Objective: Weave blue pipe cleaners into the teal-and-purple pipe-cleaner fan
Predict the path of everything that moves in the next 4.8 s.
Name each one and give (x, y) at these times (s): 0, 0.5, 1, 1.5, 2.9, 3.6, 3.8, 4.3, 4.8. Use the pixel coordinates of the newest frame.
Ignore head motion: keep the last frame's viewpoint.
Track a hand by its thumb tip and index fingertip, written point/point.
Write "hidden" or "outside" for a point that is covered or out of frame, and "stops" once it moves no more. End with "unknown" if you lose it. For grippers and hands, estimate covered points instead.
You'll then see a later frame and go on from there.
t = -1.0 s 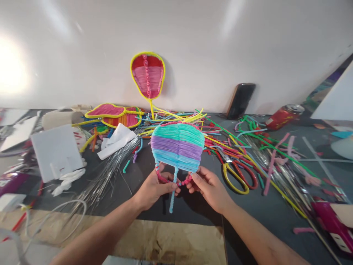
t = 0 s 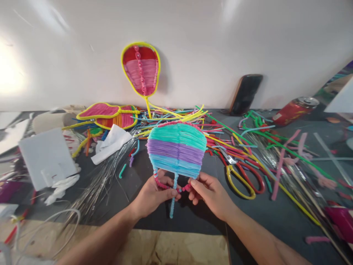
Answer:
teal, purple and blue pipe-cleaner fan: (178, 153) (182, 158) (179, 160) (180, 160) (181, 160) (179, 161) (177, 165) (182, 174) (180, 186)
left hand: (180, 191)/(170, 188) (178, 198)/(175, 185) (162, 171)/(163, 181) (161, 180)/(164, 182) (163, 179)/(164, 179) (159, 171)/(165, 170) (158, 168)/(165, 167) (164, 174)/(168, 174) (158, 168)/(166, 166)
right hand: (190, 180)/(190, 187) (199, 175)/(195, 176) (198, 176)/(194, 176) (199, 175)/(195, 176) (199, 175)/(196, 177) (198, 178)/(192, 177) (197, 179)/(189, 177) (203, 171)/(198, 165) (208, 169)/(198, 170)

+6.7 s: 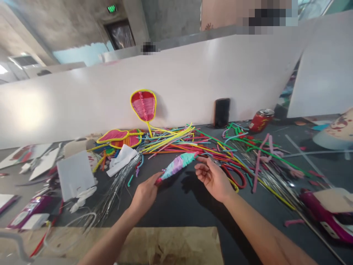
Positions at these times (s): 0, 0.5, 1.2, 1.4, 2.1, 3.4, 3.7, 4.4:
teal, purple and blue pipe-cleaner fan: (176, 166) (170, 155) (175, 158) (173, 158) (171, 159) (172, 157) (171, 157) (168, 158)
scissors with yellow and red handles: (232, 174) (232, 174) (232, 174) (225, 172) (230, 175) hidden (288, 171) (288, 171)
left hand: (158, 186)/(166, 174) (161, 178)/(161, 176) (167, 181)/(167, 179) (166, 180)/(166, 177) (166, 180)/(167, 177) (167, 181)/(166, 176) (165, 181)/(166, 177) (176, 184)/(173, 181)
right hand: (207, 158)/(201, 160) (196, 166)/(192, 167) (194, 176)/(196, 177) (225, 171)/(224, 168) (234, 178)/(230, 170) unknown

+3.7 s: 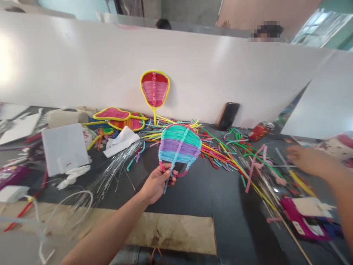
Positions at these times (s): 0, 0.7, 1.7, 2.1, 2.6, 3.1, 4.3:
teal, purple and blue pipe-cleaner fan: (179, 149) (176, 149) (176, 156) (176, 153) (173, 151) (168, 149) (167, 149)
left hand: (172, 171)/(171, 167) (183, 175)/(179, 172) (175, 165)/(175, 168) (174, 167)/(173, 169) (172, 165)/(172, 166) (168, 162)/(168, 163) (170, 165)/(170, 165)

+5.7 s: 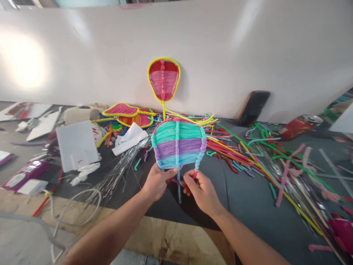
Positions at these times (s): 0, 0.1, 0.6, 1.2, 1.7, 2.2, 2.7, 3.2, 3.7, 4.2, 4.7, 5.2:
teal, purple and blue pipe-cleaner fan: (178, 147) (180, 147) (186, 155) (183, 159) (182, 159) (185, 176) (188, 195) (196, 169) (203, 161) (197, 151) (195, 146) (184, 133)
left hand: (179, 170)/(176, 166) (178, 167)/(177, 165) (180, 169)/(180, 170) (180, 168)/(180, 163) (180, 170)/(178, 162) (174, 161)/(177, 158) (181, 169)/(184, 169) (178, 169)/(185, 169) (185, 174)/(186, 177) (180, 168)/(182, 170) (178, 166)/(182, 167) (173, 165)/(176, 157)
right hand: (185, 175)/(185, 181) (186, 174)/(186, 179) (199, 164)/(196, 162) (195, 166)/(192, 165) (193, 168)/(191, 168) (205, 159)/(201, 159) (196, 167)/(191, 163) (220, 153)/(216, 150) (233, 149)/(230, 147) (217, 154)/(217, 150) (204, 161)/(203, 156) (219, 153)/(220, 151)

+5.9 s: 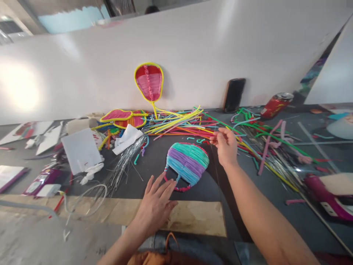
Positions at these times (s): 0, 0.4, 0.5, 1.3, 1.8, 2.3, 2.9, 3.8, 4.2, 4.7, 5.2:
teal, purple and blue pipe-cleaner fan: (186, 164) (182, 174) (181, 176) (166, 166) (185, 156) (185, 156) (185, 156) (185, 156) (184, 158) (184, 165) (184, 165)
long light-blue pipe cleaner: hidden hidden hidden hidden hidden hidden hidden (196, 156) (209, 154) (226, 153) (226, 153)
short purple pipe-cleaner scrap: (176, 149) (176, 149) (176, 149) (203, 149) (220, 148) (221, 148) (221, 147) hidden hidden (215, 149) (215, 149)
left hand: (173, 200)/(177, 185) (167, 213)/(177, 203) (163, 217)/(174, 207) (149, 197)/(154, 195) (161, 134)/(163, 128) (164, 125)/(164, 126) (156, 108)/(155, 110) (170, 161)/(175, 157) (183, 186)/(184, 163) (183, 191)/(185, 164) (182, 191)/(186, 169)
right hand: (218, 133)/(219, 130) (206, 140)/(204, 139) (203, 142)/(201, 141) (210, 145)/(207, 148) (233, 145)/(228, 144) (232, 147)/(225, 146) (231, 148)/(225, 147) (218, 153)/(209, 150) (215, 153)/(205, 145) (194, 175)/(187, 160) (191, 189)/(186, 165)

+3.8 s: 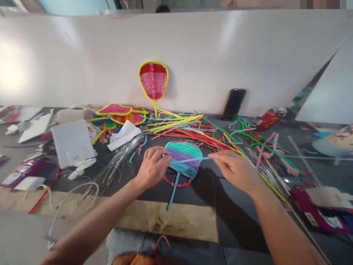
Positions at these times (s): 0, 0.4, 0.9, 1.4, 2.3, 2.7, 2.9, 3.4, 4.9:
teal, purple and blue pipe-cleaner fan: (183, 160) (182, 160) (181, 168) stops
long light-blue pipe cleaner: (193, 159) (206, 159) (222, 159) stops
left hand: (168, 163)/(173, 159) (178, 189)/(181, 166) (178, 194)/(182, 166) (177, 194)/(183, 172) (173, 179)/(177, 173) (172, 179)/(177, 176) (173, 179)/(177, 175) (173, 178)/(177, 175) (175, 184)/(182, 179)
right hand: (216, 158)/(208, 155) (213, 158)/(203, 149) (190, 179)/(185, 163) (186, 192)/(183, 168) (189, 181)/(183, 169) (186, 184)/(182, 180) (185, 184)/(181, 179) (187, 183)/(182, 180) (191, 180)/(185, 180)

